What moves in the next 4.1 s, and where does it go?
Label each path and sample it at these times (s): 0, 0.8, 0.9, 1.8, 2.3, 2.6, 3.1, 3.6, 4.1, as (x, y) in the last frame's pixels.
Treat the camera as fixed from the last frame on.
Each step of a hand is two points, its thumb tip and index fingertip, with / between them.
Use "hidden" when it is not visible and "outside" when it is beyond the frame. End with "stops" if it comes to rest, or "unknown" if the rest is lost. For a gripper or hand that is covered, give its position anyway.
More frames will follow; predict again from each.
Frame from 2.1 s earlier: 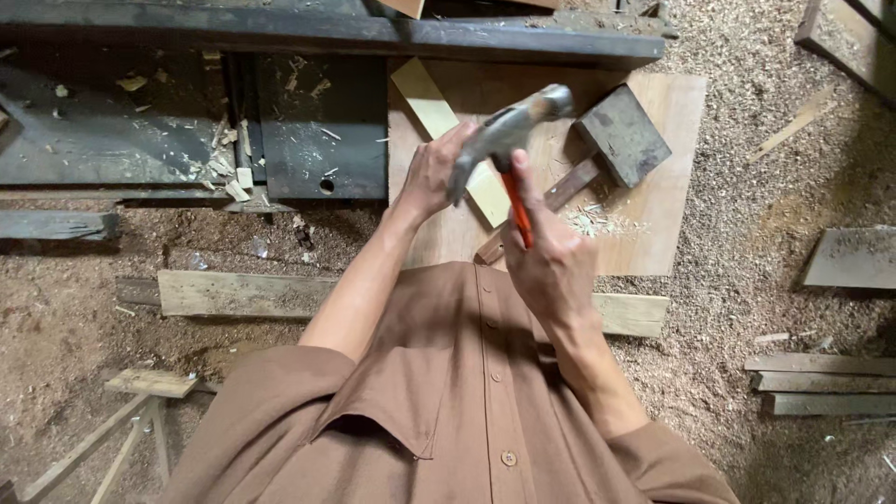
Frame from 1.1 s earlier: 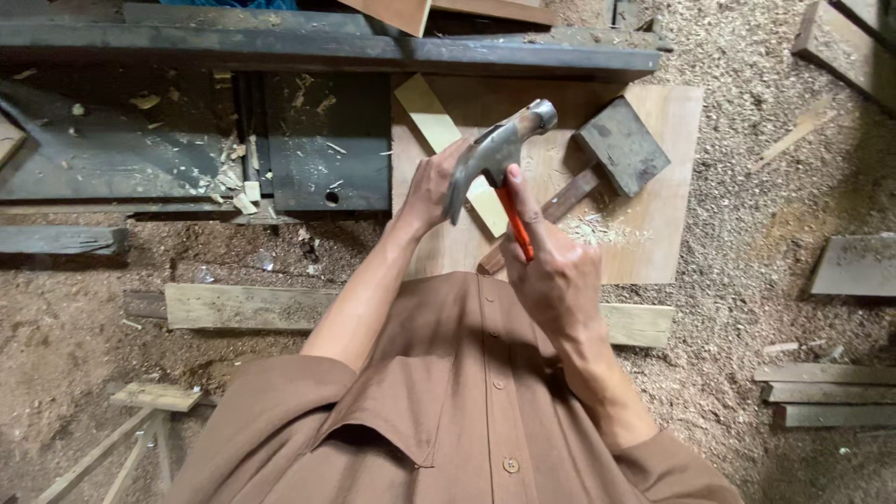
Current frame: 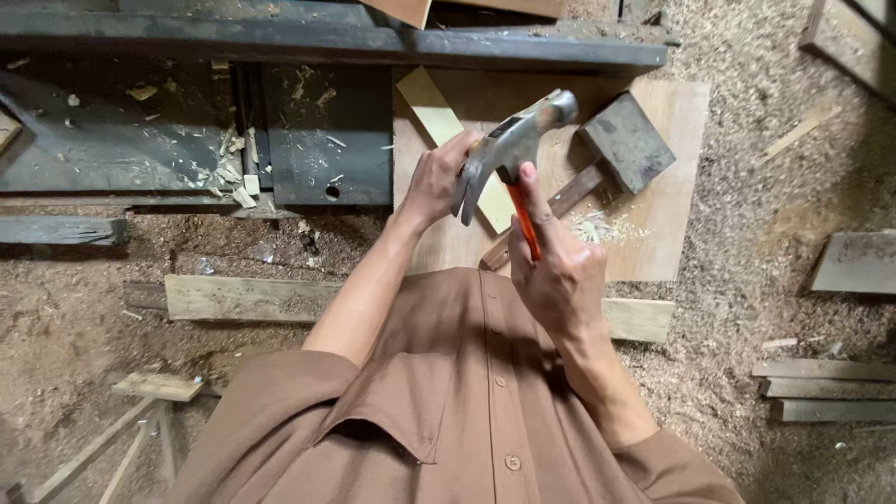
claw hammer with orange handle: (514, 157) (503, 157) (492, 156) (510, 153) (505, 160) (501, 159) (497, 151) (510, 162) (499, 154)
right hand: (517, 221)/(531, 165) (512, 223)/(519, 166) (510, 226)/(513, 171) (511, 219)/(518, 163) (514, 227)/(521, 174) stops

